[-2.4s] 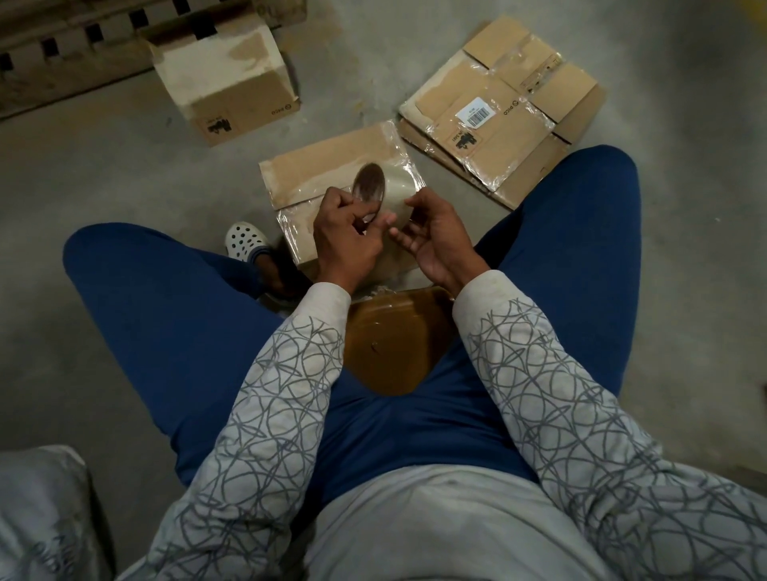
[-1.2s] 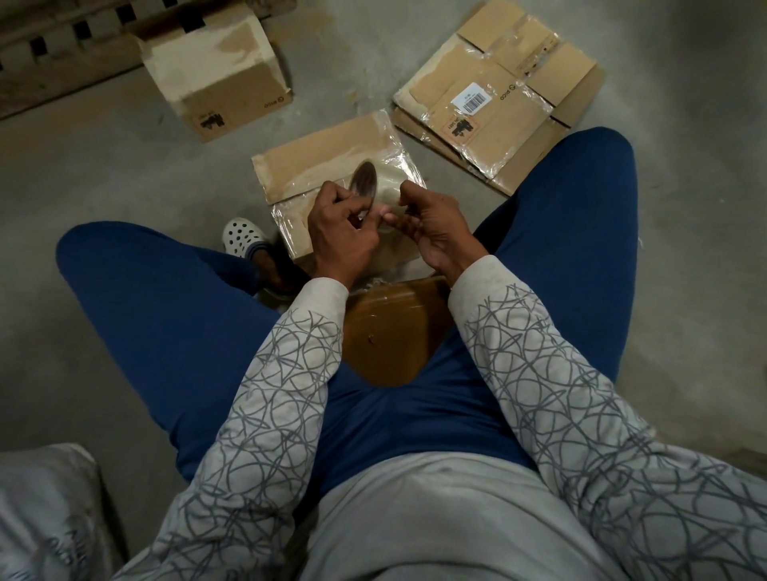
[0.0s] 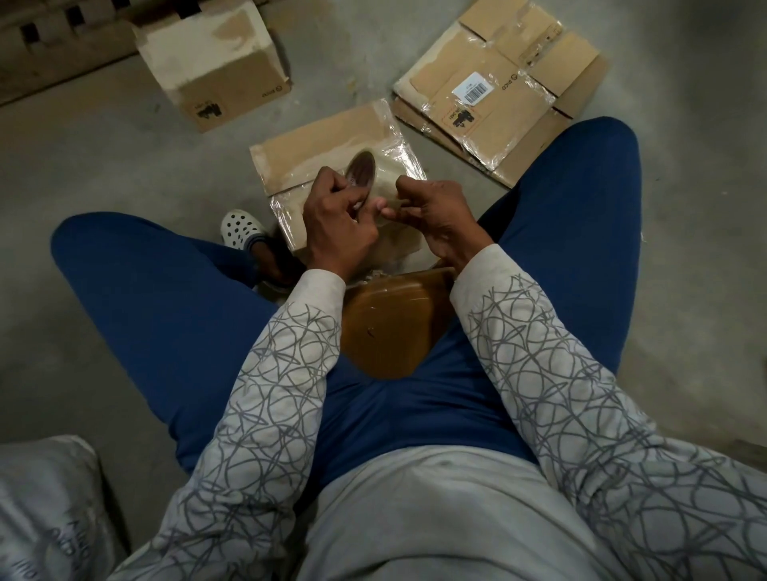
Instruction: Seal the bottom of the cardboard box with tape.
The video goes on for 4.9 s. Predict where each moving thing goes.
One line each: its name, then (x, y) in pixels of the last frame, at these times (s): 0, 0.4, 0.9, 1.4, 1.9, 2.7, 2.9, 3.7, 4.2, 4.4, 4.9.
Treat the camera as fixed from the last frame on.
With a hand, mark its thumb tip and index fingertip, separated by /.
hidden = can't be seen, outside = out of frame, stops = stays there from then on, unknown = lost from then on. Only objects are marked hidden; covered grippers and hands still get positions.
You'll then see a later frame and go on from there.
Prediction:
roll of clear packing tape: (375, 178) (371, 176) (371, 178) (365, 166) (349, 164) (356, 160) (348, 158) (350, 161) (348, 161) (345, 159) (328, 162)
left hand: (377, 199)/(367, 201) (369, 196)/(359, 197) (372, 202)/(359, 202) (362, 189)/(350, 192) (378, 191)/(363, 188) (381, 193)/(372, 192) (374, 188)/(362, 195) (376, 197)/(362, 198) (379, 180)/(361, 179) (368, 181)/(358, 177) (335, 169)/(330, 172)
right hand: (390, 198)/(396, 203) (391, 188)/(389, 195) (393, 205)/(398, 207) (396, 184)/(386, 181) (393, 178)/(396, 170) (395, 179)/(395, 182) (391, 174)/(392, 171) (389, 180)/(388, 180) (395, 173)/(395, 177) (397, 172)/(392, 173) (404, 171)/(401, 179)

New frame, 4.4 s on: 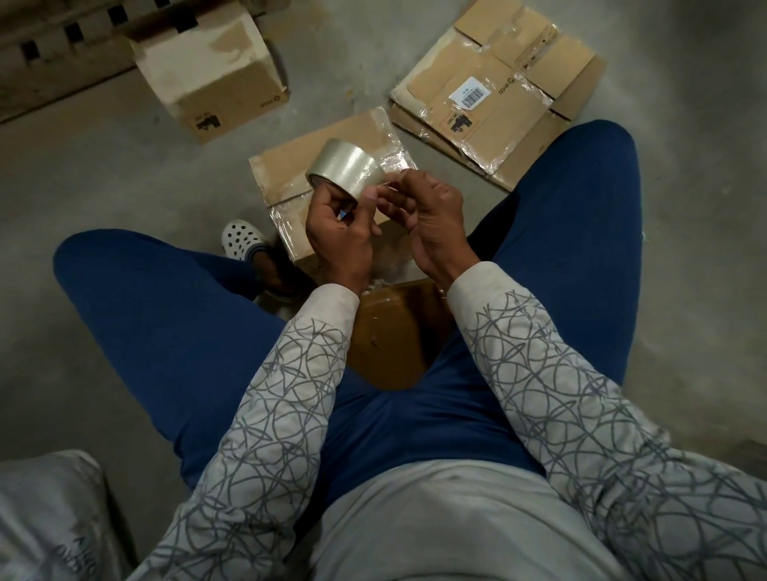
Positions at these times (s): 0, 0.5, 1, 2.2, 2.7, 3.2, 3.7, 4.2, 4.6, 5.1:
roll of clear packing tape: (344, 171) (328, 175) (323, 184) (310, 180) (319, 186) (312, 201) (315, 165) (349, 182) (345, 181) (331, 188)
left hand: (368, 192)/(358, 189) (335, 181)/(330, 184) (308, 186)/(310, 186) (295, 183)/(298, 181) (300, 181)/(302, 183) (283, 175)/(287, 186) (332, 203)/(310, 169) (335, 184)/(319, 164) (331, 185)/(305, 168) (314, 179)/(288, 184)
right hand: (396, 182)/(392, 183) (403, 181)/(401, 189) (400, 204)/(408, 193) (385, 170)/(366, 181) (355, 214)/(357, 208) (354, 236)/(352, 231) (367, 208)/(364, 207) (378, 194)/(375, 190) (381, 197)/(382, 191) (381, 212)/(382, 204)

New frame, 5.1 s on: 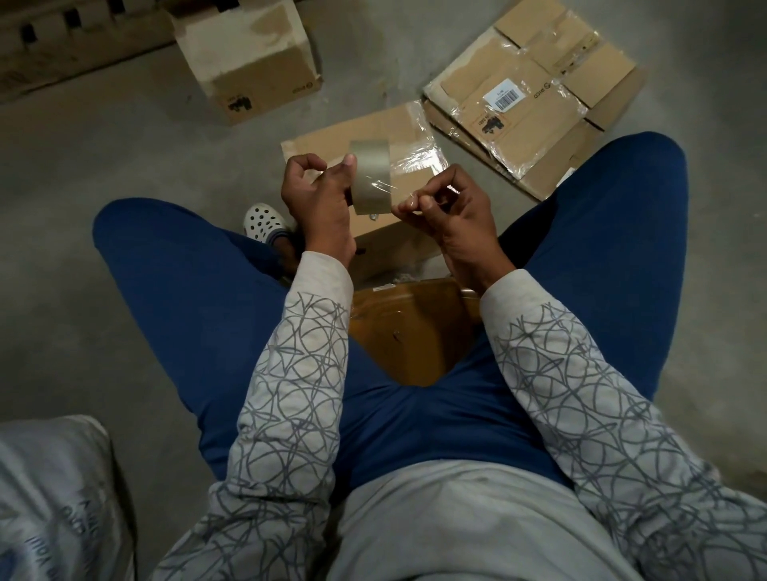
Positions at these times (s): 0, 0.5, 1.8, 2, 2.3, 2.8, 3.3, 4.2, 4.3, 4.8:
roll of clear packing tape: (370, 177) (356, 180) (369, 188) (359, 190) (357, 195) (393, 160) (353, 193) (442, 223) (426, 226) (421, 237)
left hand: (354, 167)/(329, 169) (336, 157)/(309, 168) (352, 160)/(321, 174) (340, 168)/(305, 176) (340, 167)/(324, 176) (419, 203)/(358, 134) (378, 219)/(347, 156) (398, 243)/(403, 236) (389, 251)/(397, 243) (434, 243)/(427, 190)
right hand: (419, 206)/(421, 197) (427, 211)/(429, 205) (390, 216)/(397, 220) (403, 227)/(401, 225) (393, 204)/(389, 224) (424, 140)/(411, 160) (405, 199)/(407, 192) (473, 199)/(466, 196) (455, 203)/(449, 202) (435, 224)/(426, 218)

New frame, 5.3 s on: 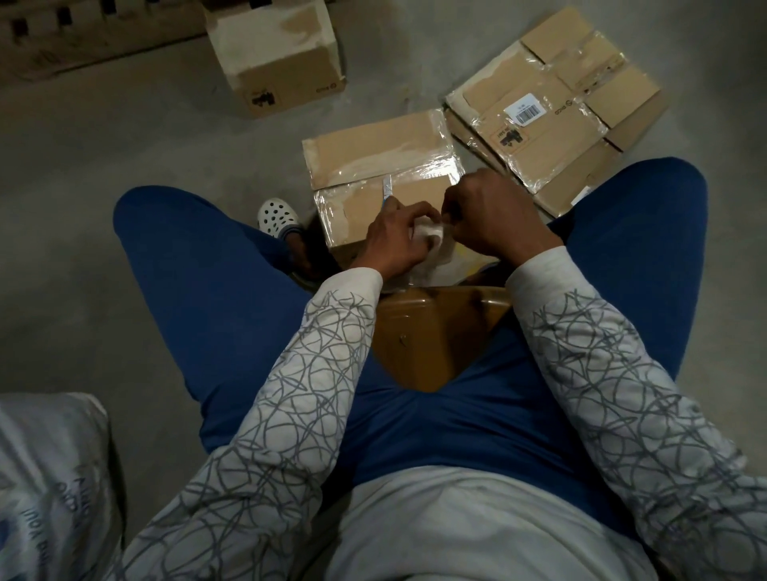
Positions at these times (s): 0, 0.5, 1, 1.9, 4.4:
roll of clear packing tape: (427, 237) (376, 244) (337, 229) (311, 230) (354, 270)
left hand: (434, 241)/(435, 222) (399, 209)/(388, 218) (341, 199)/(341, 180) (304, 187)/(291, 196) (337, 220)/(342, 243)
right hand: (453, 215)/(448, 211) (402, 160)/(389, 160) (361, 119)/(347, 124) (389, 98)/(370, 103) (310, 127)/(323, 123)

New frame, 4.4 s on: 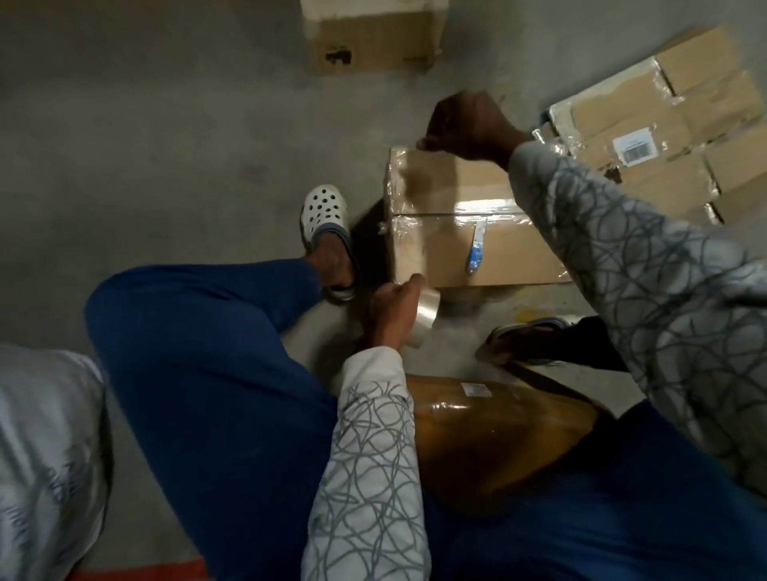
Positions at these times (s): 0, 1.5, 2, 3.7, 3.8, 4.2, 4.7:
roll of clear packing tape: (417, 316) (517, 251) stops
left hand: (423, 273)/(415, 291) (482, 207)/(489, 217) (490, 268)/(498, 254) (406, 290)/(407, 271) (396, 257)/(379, 239) (410, 238)/(403, 179) (436, 316)/(419, 310)
right hand: (416, 144)/(431, 138) (511, 229)/(536, 193) (531, 260)/(557, 186) unknown

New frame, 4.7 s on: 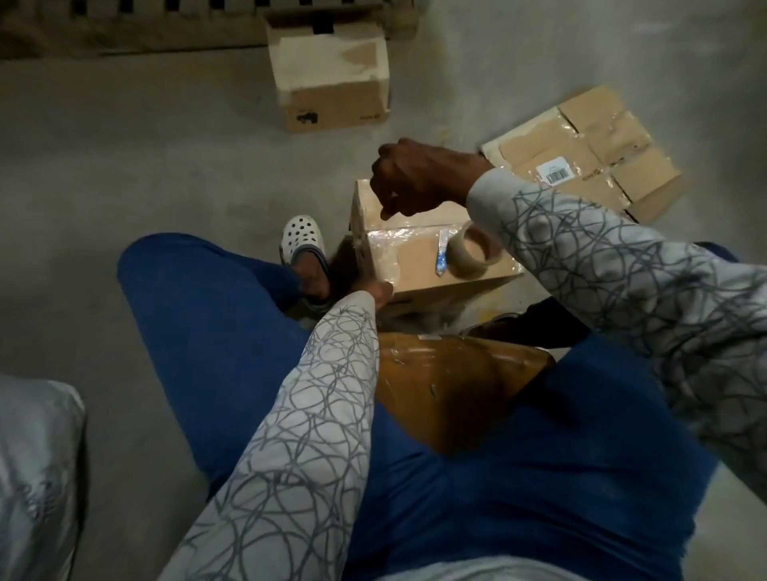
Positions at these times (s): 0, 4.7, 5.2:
right hand: (382, 216)/(392, 205) (348, 176)/(339, 182) unknown

